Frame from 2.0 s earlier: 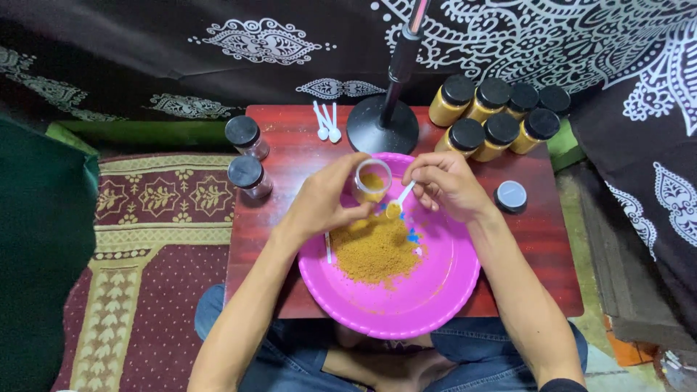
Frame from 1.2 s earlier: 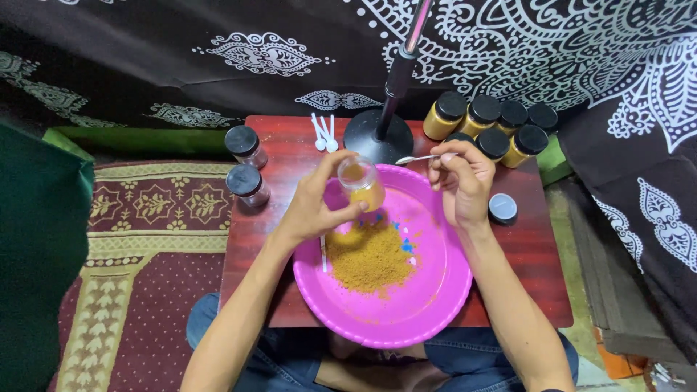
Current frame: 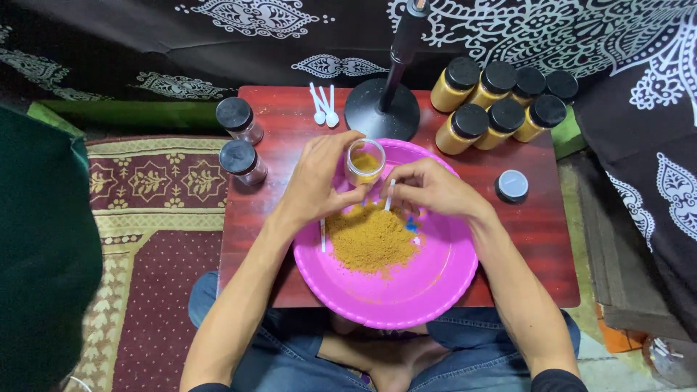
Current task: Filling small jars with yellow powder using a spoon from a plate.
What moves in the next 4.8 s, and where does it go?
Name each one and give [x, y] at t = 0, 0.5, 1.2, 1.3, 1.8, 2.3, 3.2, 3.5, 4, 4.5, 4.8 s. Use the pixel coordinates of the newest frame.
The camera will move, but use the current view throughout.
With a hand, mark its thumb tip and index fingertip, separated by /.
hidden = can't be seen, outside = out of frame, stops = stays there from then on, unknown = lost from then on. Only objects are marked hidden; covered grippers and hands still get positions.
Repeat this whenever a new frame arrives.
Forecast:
small open clear jar with yellow powder: [365, 166] [370, 173] [374, 180] [374, 179] [363, 165] [368, 162] [375, 176] [375, 177] [370, 167] [368, 161] [372, 167]
small white plastic spoon: [390, 196] [413, 181] [384, 162] [391, 156] [427, 149] [391, 193] [391, 157] [419, 146] [416, 171] [393, 190] [411, 178]
left hand: [366, 187]/[364, 133] [372, 196]/[370, 144] [376, 204]/[374, 150] [375, 204]/[374, 151] [368, 186]/[361, 136] [369, 186]/[362, 135] [374, 200]/[375, 150] [374, 199]/[375, 149] [376, 192]/[367, 140] [374, 183]/[365, 135] [376, 190]/[369, 140]
right hand: [394, 192]/[387, 196] [424, 158]/[414, 164] [409, 159]/[398, 153] [421, 148]/[411, 144] [448, 129]/[436, 135] [399, 178]/[389, 182] [421, 149]/[410, 146] [448, 129]/[434, 131] [424, 146]/[414, 153] [402, 176]/[390, 180] [419, 154]/[411, 161]

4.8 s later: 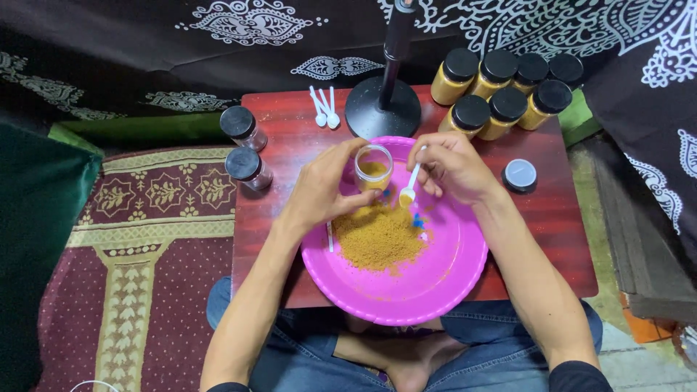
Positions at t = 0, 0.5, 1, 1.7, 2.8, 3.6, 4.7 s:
small open clear jar with yellow powder: [372, 170] [377, 179] [365, 162] [368, 159] [358, 153] [357, 155] [361, 158]
small white plastic spoon: [413, 179] [396, 153] [429, 147] [405, 171] [398, 185] [436, 176] [411, 160]
left hand: [378, 193]/[368, 144] [379, 204]/[375, 153] [375, 184]/[357, 136] [368, 184]/[354, 139] [370, 174]/[347, 126] [369, 177]/[347, 132] [373, 183]/[354, 134]
right hand: [419, 154]/[412, 162] [428, 143]/[417, 139] [454, 126]/[441, 131] [432, 144]/[424, 142] [404, 192]/[393, 185] [445, 188]/[441, 182] [425, 173]/[424, 166]

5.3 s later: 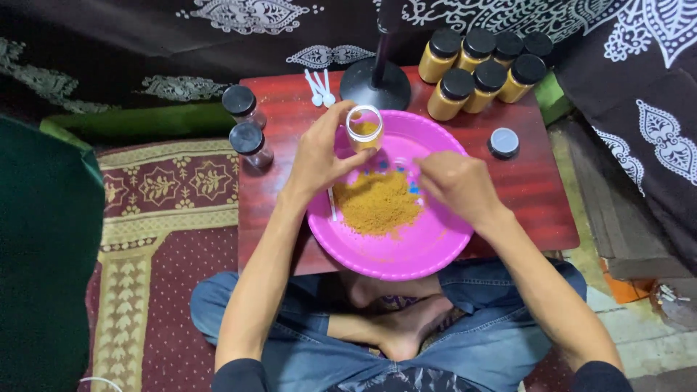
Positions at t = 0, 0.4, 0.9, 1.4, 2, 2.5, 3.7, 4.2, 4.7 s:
small open clear jar with yellow powder: [364, 130] [365, 129] [366, 132] [366, 132] [365, 134] [370, 138] stops
small white plastic spoon: [408, 162] [446, 155] [426, 177] [436, 172] [408, 182] [416, 165] [413, 119] [394, 173] [401, 168]
left hand: [376, 153]/[356, 106] [377, 152]/[358, 107] [376, 155]/[360, 108] [375, 155]/[359, 109] [373, 158]/[358, 111] [378, 163]/[364, 115] stops
right hand: [421, 173]/[423, 172] [455, 164]/[457, 162] [432, 186]/[431, 185] [441, 188]/[441, 185] [415, 182]/[406, 173] [429, 146]/[421, 151] [428, 97]/[422, 105] [398, 165]/[382, 168] [401, 148]/[393, 153]

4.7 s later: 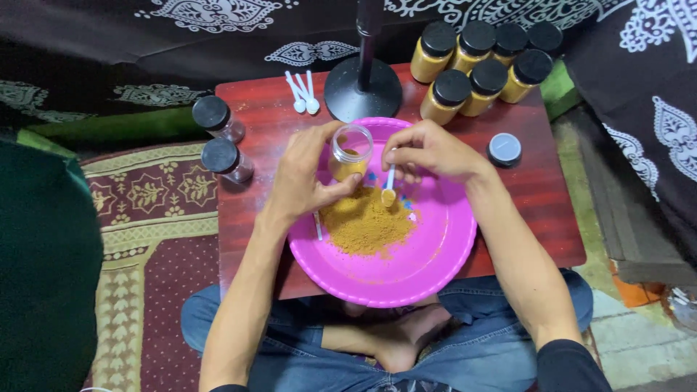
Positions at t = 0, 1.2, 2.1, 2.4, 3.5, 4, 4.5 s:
small white plastic spoon: [391, 180] [406, 114] [396, 149] [397, 152] [385, 162] [382, 179] [392, 175]
left hand: [363, 178]/[345, 125] [363, 171]/[337, 113] [358, 170]/[332, 115] [356, 165]/[325, 109] [359, 171]/[342, 120] [357, 170]/[342, 120] [363, 180]/[348, 128]
right hand: [390, 157]/[381, 163] [431, 104]/[421, 96] [407, 128]/[399, 132] [408, 130]/[400, 135] [397, 147]/[386, 148] [391, 164]/[380, 169] [398, 154]/[391, 161]

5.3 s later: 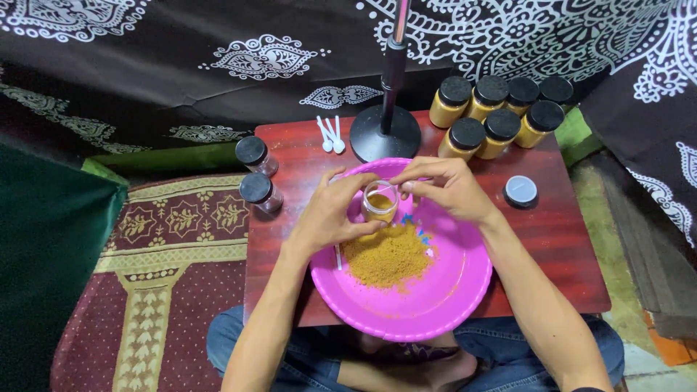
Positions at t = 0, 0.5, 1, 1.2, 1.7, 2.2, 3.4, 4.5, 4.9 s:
small open clear jar with yellow powder: [379, 204] [377, 200] [377, 195] [376, 195] [377, 197] [376, 197] [368, 189] [368, 187] [373, 195]
small white plastic spoon: [390, 186] [423, 175] [411, 211] [405, 219] [414, 192] [395, 183] [421, 183] [408, 221] [407, 201]
left hand: [382, 225]/[379, 177] [386, 223]/[377, 173] [386, 219]/[374, 170] [386, 218]/[373, 169] [385, 221]/[375, 172] [386, 219]/[372, 171] [380, 208]/[366, 163] [382, 206]/[364, 161] [382, 216]/[369, 169]
right hand: [405, 186]/[395, 180] [436, 157]/[429, 158] [407, 198]/[408, 202] [409, 210]/[401, 214] [429, 171]/[419, 172] [406, 184]/[397, 180] [441, 167]/[428, 177] [416, 207]/[411, 213] [423, 185]/[414, 187]

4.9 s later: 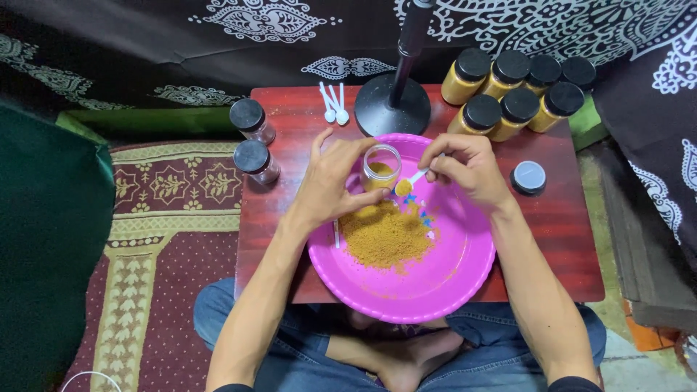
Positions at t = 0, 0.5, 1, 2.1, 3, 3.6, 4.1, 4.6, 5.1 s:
small open clear jar with yellow powder: [380, 170] [381, 173] [382, 172] [357, 153] [373, 164] [377, 171] [379, 172] [380, 171] [370, 155]
small white plastic spoon: [415, 179] [402, 156] [405, 153] [412, 178] [410, 203] [414, 172] [400, 156] [394, 157] [423, 168]
left hand: [388, 192]/[377, 142] [390, 196]/[378, 146] [390, 194]/[380, 145] [367, 176]/[356, 125] [391, 189]/[380, 135] [387, 199]/[383, 140] [389, 201]/[386, 140] [392, 200]/[386, 139] [389, 184]/[370, 123]
right hand: [433, 162]/[423, 164] [422, 152]/[410, 153] [426, 151]/[413, 143] [427, 158]/[418, 169] [415, 190]/[411, 197] [434, 158]/[424, 158] [421, 151]/[407, 145] [421, 154]/[407, 153] [440, 151]/[428, 160]

